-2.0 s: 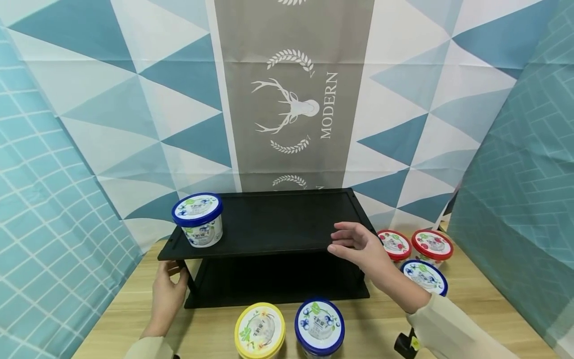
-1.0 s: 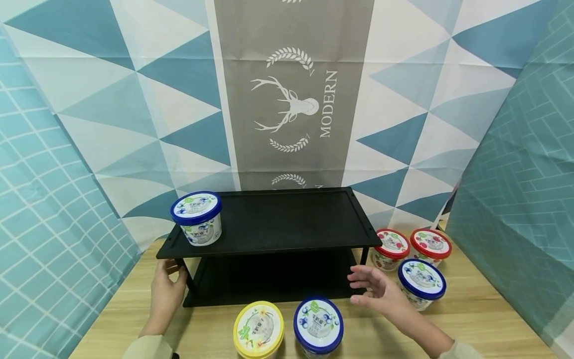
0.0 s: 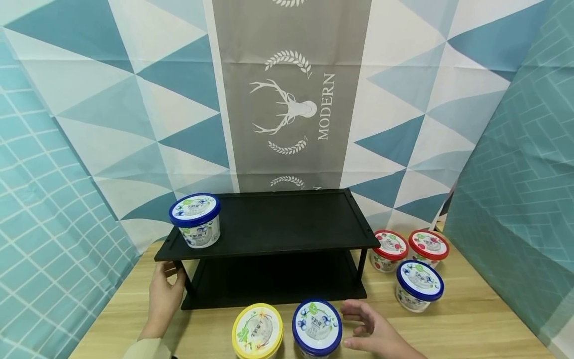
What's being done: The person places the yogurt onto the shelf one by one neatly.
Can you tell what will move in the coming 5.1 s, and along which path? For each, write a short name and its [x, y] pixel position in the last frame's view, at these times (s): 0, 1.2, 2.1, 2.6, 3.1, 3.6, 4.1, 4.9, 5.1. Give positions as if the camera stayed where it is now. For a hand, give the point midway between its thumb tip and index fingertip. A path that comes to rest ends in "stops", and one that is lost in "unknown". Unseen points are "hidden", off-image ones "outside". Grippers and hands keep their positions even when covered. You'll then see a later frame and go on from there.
yogurt tub with blue lid: [317, 330] [317, 330] [317, 329] [324, 321] [333, 304] [335, 296] [334, 287] [330, 269] [326, 264]
right hand: [340, 318] [323, 329] [314, 327] [322, 320] [330, 306] [333, 297] [333, 289] [329, 270] [326, 264]

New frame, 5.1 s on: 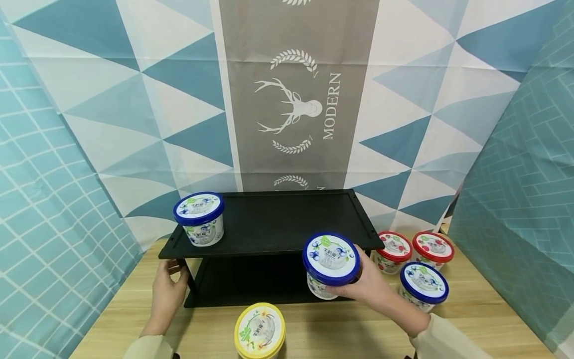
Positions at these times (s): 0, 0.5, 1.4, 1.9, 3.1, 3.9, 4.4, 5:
yogurt tub with blue lid: [330, 265] [329, 254] [326, 235] [324, 231] [317, 220] [309, 216] [304, 217] [299, 216]
right hand: [330, 265] [328, 253] [325, 234] [323, 229] [314, 219] [306, 215] [301, 216] [296, 214]

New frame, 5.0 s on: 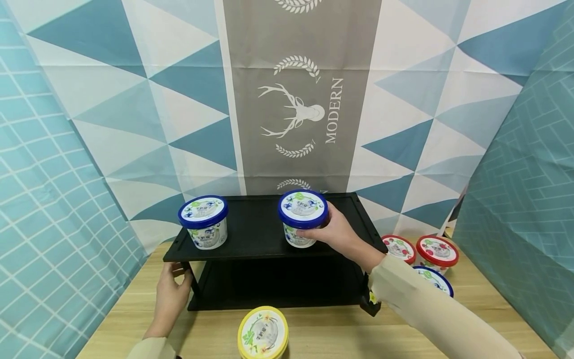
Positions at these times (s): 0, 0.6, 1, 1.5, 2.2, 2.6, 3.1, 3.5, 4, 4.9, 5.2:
yogurt tub with blue lid: [302, 218] [296, 218] [292, 218] [287, 217] [280, 217] [276, 218] [271, 215] [267, 215] [263, 217] [258, 218] [254, 218]
right hand: [299, 217] [294, 217] [290, 217] [284, 216] [278, 215] [273, 216] [268, 215] [265, 214] [260, 215] [255, 216] [252, 216]

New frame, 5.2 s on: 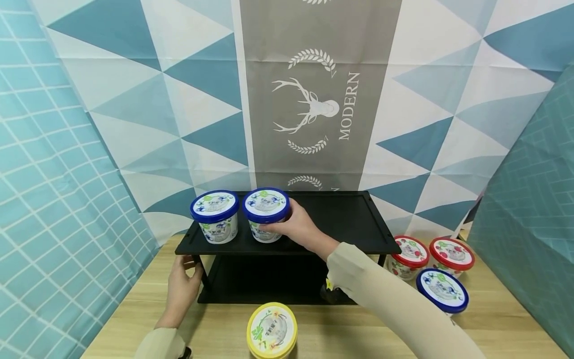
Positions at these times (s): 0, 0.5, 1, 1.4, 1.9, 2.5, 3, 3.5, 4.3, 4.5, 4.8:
right hand: [263, 213] [261, 213] [260, 212] [260, 211] [261, 212] [260, 213] [270, 212] [281, 215] [306, 229] [312, 233] [321, 241]

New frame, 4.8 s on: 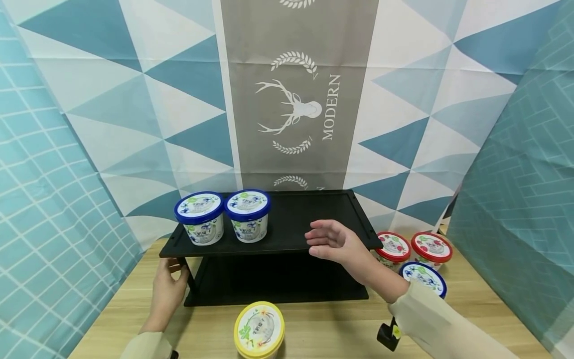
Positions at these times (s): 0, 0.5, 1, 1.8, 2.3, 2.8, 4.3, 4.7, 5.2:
right hand: [306, 238] [316, 260] [312, 280] [295, 306] [281, 316] [276, 322] [260, 333] stops

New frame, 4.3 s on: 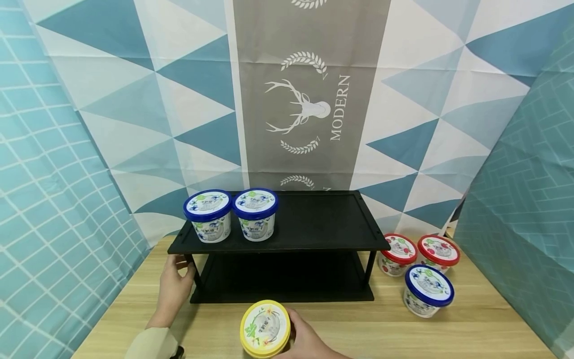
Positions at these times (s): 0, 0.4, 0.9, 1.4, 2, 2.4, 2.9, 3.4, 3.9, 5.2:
yogurt tub with yellow lid: [265, 331] [266, 331] [265, 331] [271, 325] [289, 308] [296, 297] [303, 285] [310, 279] [319, 272] [329, 249]
right hand: [266, 331] [266, 333] [266, 333] [271, 327] [288, 309] [297, 300] [304, 287] [310, 281] [318, 274] [332, 251]

